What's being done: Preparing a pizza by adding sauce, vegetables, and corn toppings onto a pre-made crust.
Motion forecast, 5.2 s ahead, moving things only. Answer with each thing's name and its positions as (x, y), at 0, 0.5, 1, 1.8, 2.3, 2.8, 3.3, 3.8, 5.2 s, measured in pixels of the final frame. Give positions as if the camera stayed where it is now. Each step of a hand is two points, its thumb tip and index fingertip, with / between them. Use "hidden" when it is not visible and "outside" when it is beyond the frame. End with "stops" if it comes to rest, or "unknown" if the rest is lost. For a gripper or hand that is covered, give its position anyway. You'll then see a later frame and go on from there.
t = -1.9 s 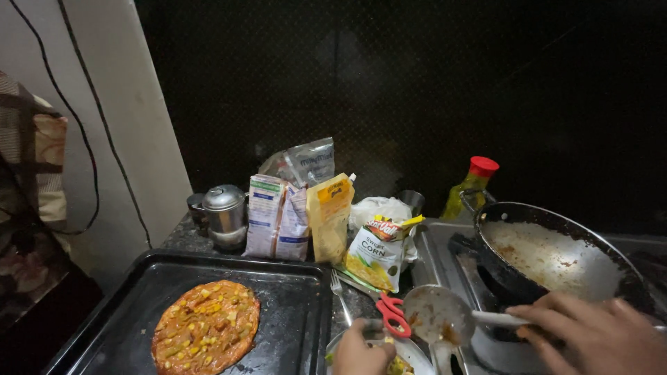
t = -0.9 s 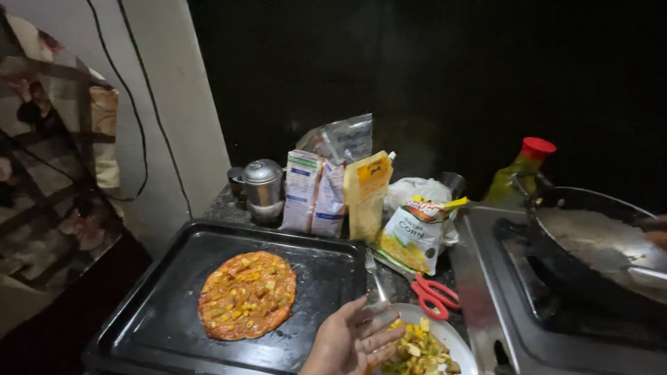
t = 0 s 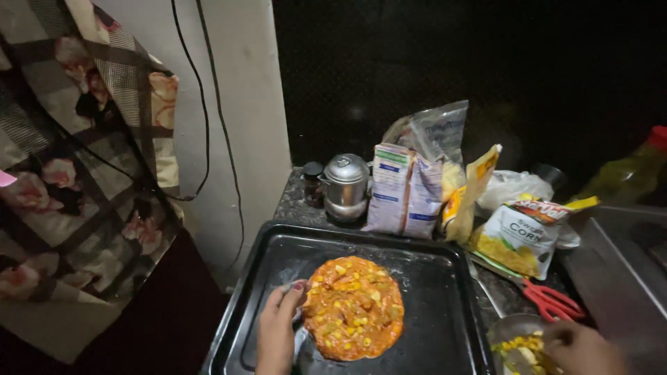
pale paneer chunk: hidden (381, 323) (377, 340) stops
green pepper piece: hidden hidden hidden hidden hidden (394, 296) (374, 298) stops
right hand: (550, 345)/(550, 336) (397, 322)/(395, 311) (431, 308)/(435, 297) outside/(544, 368) outside/(544, 365) (399, 294)/(403, 287) (556, 350)/(563, 343) outside (497, 326)/(503, 317)

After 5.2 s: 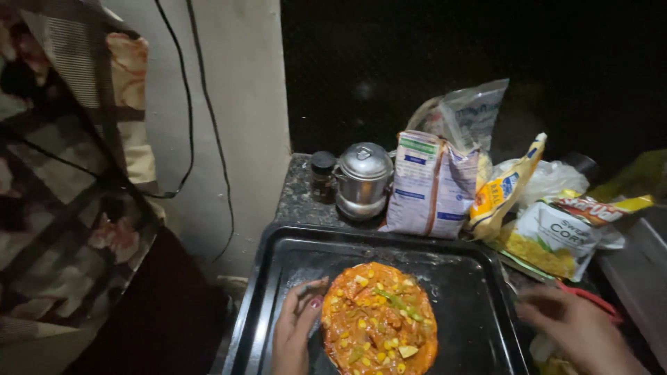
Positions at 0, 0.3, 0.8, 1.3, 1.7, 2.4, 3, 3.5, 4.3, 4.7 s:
curved green pepper strip: hidden hidden hidden hidden (384, 318) (374, 309) (379, 320) (384, 329) stops
short green pepper strip: hidden hidden hidden hidden hidden hidden (370, 293) (353, 296) stops
left hand: (316, 302)/(319, 285) (313, 297)/(318, 281) (315, 298)/(320, 281) (315, 297)/(320, 282) (317, 298)/(320, 283) (327, 302)/(331, 292) (325, 304)/(329, 294) (326, 304)/(331, 294) (329, 301)/(332, 290) (329, 300)/(332, 289)
right hand: (524, 314)/(527, 303) outside/(590, 367) outside/(572, 368) (556, 356)/(557, 336) (407, 331)/(401, 302) (384, 310)/(389, 296) (370, 306)/(376, 291) (495, 308)/(497, 295) outside/(606, 360) (605, 371)/(602, 353)

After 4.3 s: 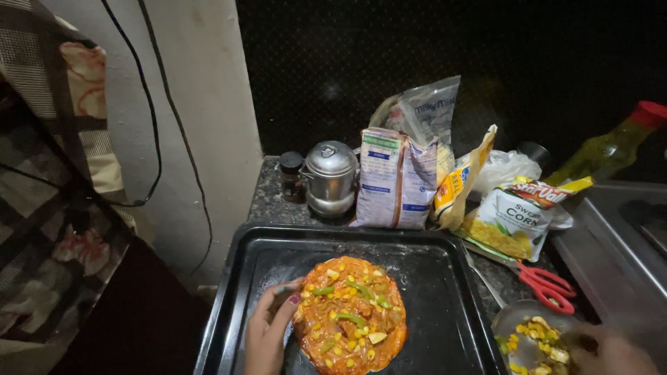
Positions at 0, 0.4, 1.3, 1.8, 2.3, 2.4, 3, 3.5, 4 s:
left hand: (295, 297)/(299, 287) (295, 296)/(299, 285) (292, 298)/(296, 287) (290, 302)/(295, 290) (299, 308)/(299, 291) (307, 314)/(306, 292) (314, 260)/(310, 236) (329, 315)/(335, 303) (329, 322)/(340, 305)
right hand: (572, 354)/(567, 340) (565, 350)/(563, 333) (438, 324)/(433, 313) (355, 296)/(348, 291) (334, 311)/(324, 297) (337, 301)/(327, 287) (368, 274)/(359, 258) (388, 344)/(387, 339) (372, 332)/(362, 317)

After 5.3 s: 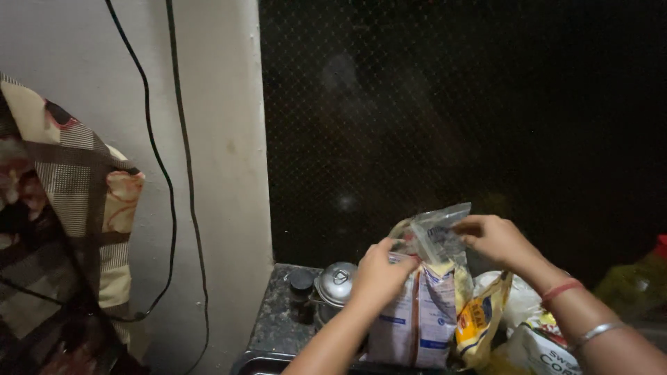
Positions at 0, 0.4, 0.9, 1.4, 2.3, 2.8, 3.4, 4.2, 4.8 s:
clear plastic cheese bag: (438, 235) (432, 236) (434, 228) (452, 236) (460, 253) (462, 243) (461, 240) (444, 244) (444, 244)
handful of diced cheese: hidden hidden hidden hidden hidden hidden hidden (434, 215) outside
left hand: (415, 261)/(398, 242) (403, 247)/(394, 230) (385, 238)/(384, 229) (382, 242)/(383, 227) (394, 238)/(391, 222) (399, 261)/(390, 238) (397, 263)/(390, 241) (377, 289)/(374, 280) outside
right hand: (464, 239)/(457, 225) (425, 237)/(409, 226) (404, 236)/(411, 237) (423, 255)/(420, 252) (433, 267)/(432, 268) (434, 261)/(437, 261) (435, 259)/(439, 263) (431, 223)/(425, 227) outside

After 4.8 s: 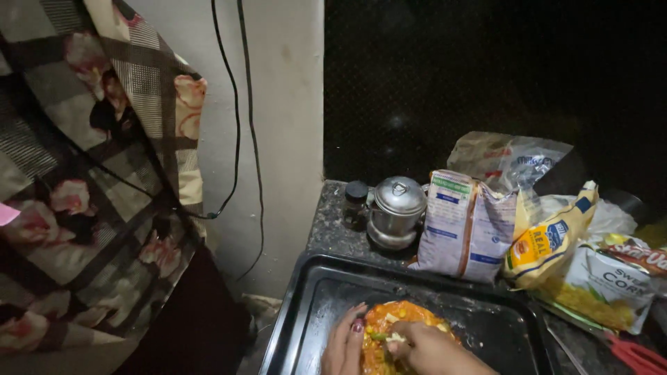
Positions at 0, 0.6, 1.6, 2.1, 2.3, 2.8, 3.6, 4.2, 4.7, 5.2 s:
handful of diced cheese: (396, 337) (383, 350) (391, 339) (391, 338) (392, 339) (398, 341) (397, 342) (401, 346) (404, 355) (395, 354)
right hand: (390, 349)/(390, 342) (392, 358)/(390, 348) (391, 323)/(390, 313) (393, 320)/(394, 315) (390, 318)/(391, 313) (411, 313)/(410, 305) (415, 314)/(413, 309) (420, 338)/(424, 335) (424, 363)/(426, 358) outside/(403, 374)

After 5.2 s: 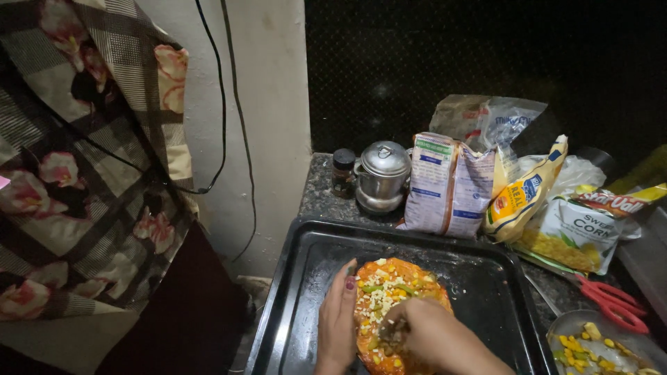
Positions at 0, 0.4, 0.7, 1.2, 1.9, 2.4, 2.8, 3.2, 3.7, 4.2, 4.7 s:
clear plastic cheese bag: (485, 124) (485, 124) (485, 124) (485, 124) (485, 124) (485, 124) (485, 124) (485, 124) (474, 131) (481, 140) (496, 133)
handful of diced cheese: (384, 310) (369, 314) (368, 313) (390, 308) (390, 308) (390, 308) (390, 308) hidden hidden hidden hidden
left hand: (349, 280)/(352, 263) (344, 278)/(351, 261) (344, 278)/(350, 262) (347, 277)/(351, 262) (343, 267)/(352, 258) (347, 235)/(375, 229) (388, 194)/(413, 200) (443, 85)/(459, 101) (465, 95)/(472, 117) (467, 74)/(451, 104) (458, 84)/(451, 108)
right hand: (400, 335)/(391, 326) (377, 318)/(366, 308) (376, 306)/(363, 297) (422, 317)/(418, 312) (422, 303)/(414, 288) (419, 303)/(407, 282) (431, 291)/(418, 278) (491, 115)/(484, 106) (465, 123)/(470, 119) (452, 127)/(460, 134) (450, 148)/(457, 155)

